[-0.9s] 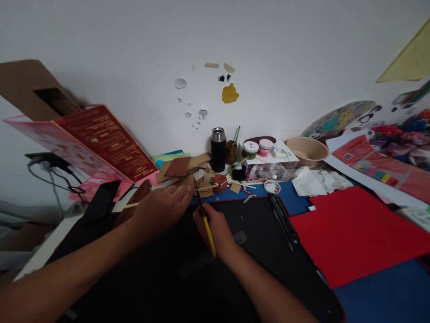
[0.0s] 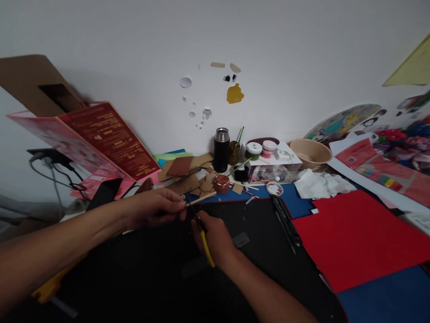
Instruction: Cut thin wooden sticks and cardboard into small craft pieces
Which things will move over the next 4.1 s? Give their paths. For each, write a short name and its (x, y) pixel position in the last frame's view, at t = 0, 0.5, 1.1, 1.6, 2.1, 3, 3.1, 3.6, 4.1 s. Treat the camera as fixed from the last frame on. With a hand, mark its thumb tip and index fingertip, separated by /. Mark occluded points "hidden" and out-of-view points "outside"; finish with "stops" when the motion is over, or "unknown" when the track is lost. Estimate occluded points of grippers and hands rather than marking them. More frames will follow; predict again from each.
scissors with red and yellow handles: (201, 230) (204, 220) (202, 225) (206, 222) (207, 221) (205, 223) (206, 222) (205, 220) (203, 227)
long thin wooden stick: (169, 214) (165, 201) (168, 209) (174, 202) (172, 201) (174, 205) (174, 201) (172, 198) (172, 212)
left hand: (192, 202)/(182, 218) (179, 203)/(189, 200) (195, 201)/(185, 212) (198, 198)/(188, 210) (182, 201)/(191, 200) (194, 199)/(187, 211) (187, 199)/(186, 206) (180, 198)/(185, 203) (192, 202)/(185, 215)

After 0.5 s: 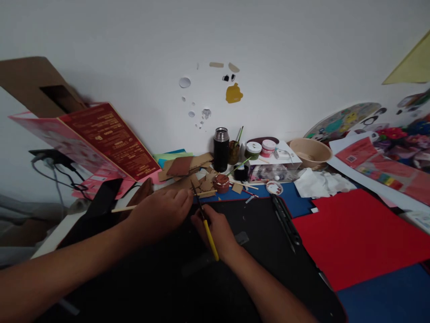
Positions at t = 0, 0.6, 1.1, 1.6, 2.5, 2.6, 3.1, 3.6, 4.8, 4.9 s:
long thin wooden stick: (165, 201) (168, 208) (174, 202) (172, 201) (174, 204) (173, 201) (172, 198) (172, 212) stops
left hand: (179, 203)/(189, 200) (194, 200)/(185, 211) (197, 197)/(188, 209) (182, 201)/(191, 200) (194, 198)/(187, 210) (187, 198)/(186, 205) (180, 198)/(184, 202) (191, 201)/(185, 214) (192, 199)/(186, 211) (193, 202)/(184, 215)

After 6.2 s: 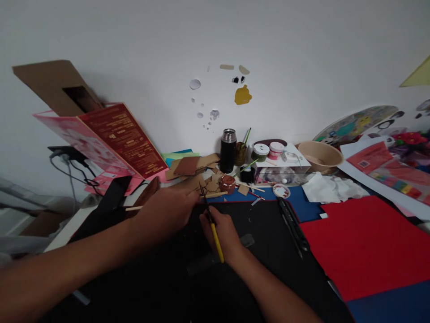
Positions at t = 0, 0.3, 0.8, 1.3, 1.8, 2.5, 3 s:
scissors with red and yellow handles: (212, 223) (209, 227) (205, 232) (212, 221) (211, 225) (214, 222) (214, 221)
long thin wooden stick: (177, 201) (178, 211) (177, 217) (175, 203) (178, 206) (179, 200) (180, 198)
left hand: (188, 202)/(192, 206) (202, 203)/(193, 217) (193, 209)/(187, 226) (187, 204)/(196, 201) (202, 201)/(193, 214) (190, 200)/(194, 203) (195, 197)/(193, 206)
right hand: (201, 216)/(203, 222) (201, 219)/(200, 224) (199, 226)/(198, 230) (202, 217)/(203, 223) stops

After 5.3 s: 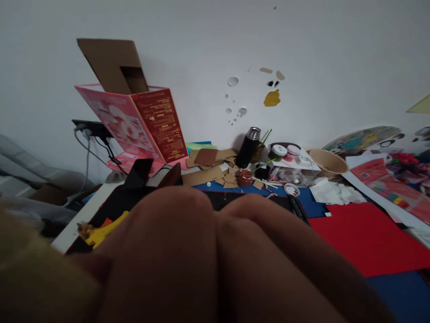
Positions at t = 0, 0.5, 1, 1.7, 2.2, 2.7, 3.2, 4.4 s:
long thin wooden stick: hidden hidden hidden (216, 185) (213, 188) (215, 188) (216, 191) (214, 197)

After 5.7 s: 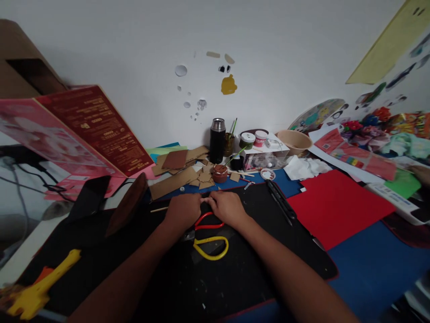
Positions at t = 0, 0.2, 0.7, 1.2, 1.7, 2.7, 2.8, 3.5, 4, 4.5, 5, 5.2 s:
long thin wooden stick: (185, 204) (186, 204) (187, 205) (187, 206) (188, 201) (182, 191) (183, 190) (181, 190) (184, 197) (187, 205) hidden hidden
left hand: (201, 199)/(197, 204) (200, 200)/(197, 204) (200, 200)/(197, 205) (200, 200)/(197, 205) (201, 194)/(199, 199) (202, 191)/(201, 197) (203, 190)/(201, 196) (202, 186)/(200, 186) (208, 199)/(206, 201) (214, 206)/(208, 209) (211, 212)/(216, 185) (211, 211)/(215, 186)
right hand: (208, 199)/(212, 202) (208, 199)/(212, 202) (208, 199)/(212, 202) (208, 199)/(211, 202) (210, 195)/(212, 200) (214, 187)/(213, 202) (213, 188)/(212, 201) (209, 196)/(207, 198) (210, 193)/(211, 198) (211, 190)/(214, 197) (208, 194)/(213, 201) (207, 195)/(212, 202)

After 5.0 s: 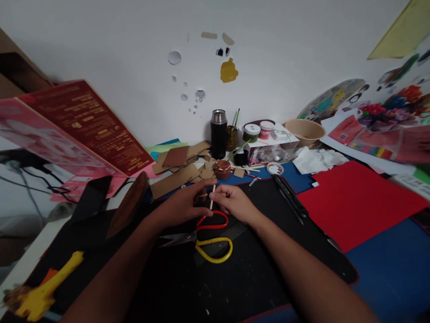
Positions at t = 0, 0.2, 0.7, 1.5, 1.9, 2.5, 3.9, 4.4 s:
left hand: (213, 212)/(218, 183) (213, 211)/(217, 184) (213, 206)/(214, 182) (210, 201)/(212, 177) (211, 202)/(211, 174) (196, 180)/(196, 189) (205, 186)/(205, 193) (209, 186)/(206, 193)

